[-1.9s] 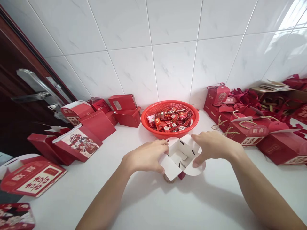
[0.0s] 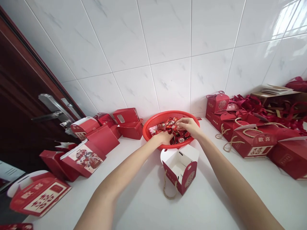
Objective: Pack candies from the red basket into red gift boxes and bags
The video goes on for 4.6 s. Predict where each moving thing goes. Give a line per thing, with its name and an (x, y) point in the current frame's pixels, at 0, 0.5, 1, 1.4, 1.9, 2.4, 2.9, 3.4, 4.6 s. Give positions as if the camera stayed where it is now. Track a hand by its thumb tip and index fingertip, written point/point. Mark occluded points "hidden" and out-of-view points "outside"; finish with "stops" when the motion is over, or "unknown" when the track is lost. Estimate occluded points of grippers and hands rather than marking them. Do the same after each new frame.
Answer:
first bunch of red wrapped candies: (177, 127) (177, 127) (178, 126) (178, 126) (179, 122) (177, 123) (180, 120) (182, 122) (187, 121)
right hand: (175, 124)/(177, 125) (176, 124)/(178, 125) (177, 124)/(177, 125) (177, 124)/(178, 125) (180, 121)/(180, 121) (177, 128)/(177, 119) (179, 121)/(181, 118) (180, 117)/(180, 117) (183, 114)/(184, 117)

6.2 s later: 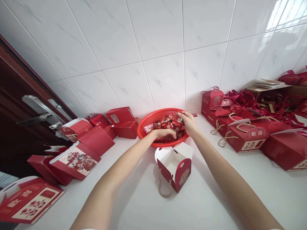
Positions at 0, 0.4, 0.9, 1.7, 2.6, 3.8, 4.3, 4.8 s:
red gift box with rope handles: (174, 168) (174, 168) (174, 168) (174, 168) (174, 168) (173, 174) (173, 176) (172, 184)
first bunch of red wrapped candies: (180, 119) (180, 119) (181, 119) (180, 119) (180, 115) (170, 176) (170, 176) hidden
small red wrapped candy: hidden hidden hidden (164, 118) (158, 128) (158, 153) hidden hidden
left hand: (177, 140)/(177, 139) (182, 141)/(184, 138) (176, 138)/(178, 129) (172, 121)/(166, 120) (164, 123)/(165, 127) (160, 176)/(162, 161) (162, 186)/(162, 169) (164, 181)/(168, 160)
right hand: (177, 113)/(178, 115) (176, 113)/(178, 115) (178, 112)/(179, 115) (177, 113)/(178, 114) (176, 110)/(176, 112) (168, 149)/(169, 151) (182, 156)/(187, 148) (180, 197)/(173, 172)

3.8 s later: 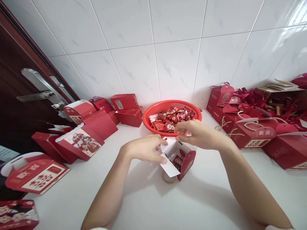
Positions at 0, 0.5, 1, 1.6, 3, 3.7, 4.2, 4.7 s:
red gift box with rope handles: (178, 161) (178, 163) (177, 170) (179, 168) (187, 162) (189, 159) (200, 161) (298, 164)
left hand: (168, 161)/(168, 148) (170, 170)/(168, 156) (171, 166)/(174, 148) (178, 161)/(172, 160) (183, 157)/(179, 141) (185, 143)/(189, 126) (188, 144)/(191, 131) (178, 132)/(178, 129)
right hand: (177, 137)/(177, 139) (190, 145)/(194, 139) (188, 181)/(180, 159) (180, 165)/(182, 152) (211, 138)/(210, 139) (199, 145)/(197, 137) (209, 138)/(205, 139) outside

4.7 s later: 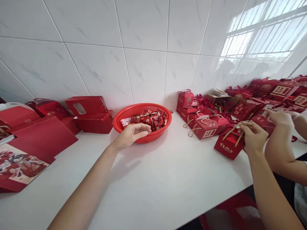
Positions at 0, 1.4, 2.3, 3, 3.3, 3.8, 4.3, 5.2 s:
red gift box with rope handles: (229, 143) hidden hidden (223, 135) stops
gift box with cartoon wedding couple: outside outside (106, 177) (147, 161) stops
dark red wrapped candy: hidden hidden hidden hidden hidden hidden (147, 115) (153, 111)
left hand: (150, 132)/(151, 130) outside (76, 163)/(91, 146) (143, 122)/(146, 123) (144, 135)/(146, 129) (145, 126)/(145, 126) (151, 119)/(148, 114) (145, 151)/(152, 149)
right hand: (238, 125)/(242, 124) (174, 171)/(169, 166) (162, 170)/(157, 158) (158, 164)/(160, 163) (164, 159)/(163, 158) (167, 153)/(164, 151) (154, 116)/(155, 114) (150, 108)/(155, 110)

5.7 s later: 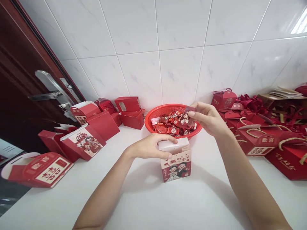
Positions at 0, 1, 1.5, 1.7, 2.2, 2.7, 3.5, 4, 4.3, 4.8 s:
second bunch of red wrapped candies: hidden hidden hidden hidden hidden (180, 118) (188, 115) stops
left hand: (172, 157)/(178, 143) (173, 127)/(178, 125) (173, 134)/(176, 129) (173, 134)/(175, 130) (170, 129)/(172, 127) (180, 122)/(174, 117) (172, 139)/(175, 140) (172, 138)/(176, 141) (175, 134)/(176, 135) (179, 121)/(179, 116)
right hand: (188, 114)/(190, 115) (184, 115)/(184, 115) (182, 117)/(182, 117) (183, 118)/(183, 117) (183, 118)/(183, 117) (178, 120)/(180, 119) (184, 113)/(187, 114) (184, 114)/(186, 114) (185, 113)/(187, 113) (186, 111)/(187, 112)

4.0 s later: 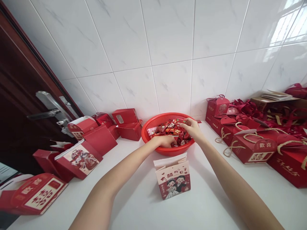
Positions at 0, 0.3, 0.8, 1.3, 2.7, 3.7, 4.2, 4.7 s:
second bunch of red wrapped candies: (184, 123) (184, 122) (183, 123) (180, 124) (178, 126) (170, 125) (172, 145) (173, 160)
left hand: (170, 149)/(174, 152) (172, 144)/(173, 146) (175, 131)/(175, 126) (172, 126)/(173, 124) (174, 124)/(175, 123) (165, 122)/(169, 114) (166, 161)/(172, 158) (169, 173)/(175, 151)
right hand: (179, 124)/(182, 124) (180, 123)/(183, 123) (181, 121)/(182, 121) (179, 124)/(181, 123) (177, 125)/(181, 126) (173, 124)/(173, 126) (181, 149)/(178, 148) (179, 155)/(175, 159)

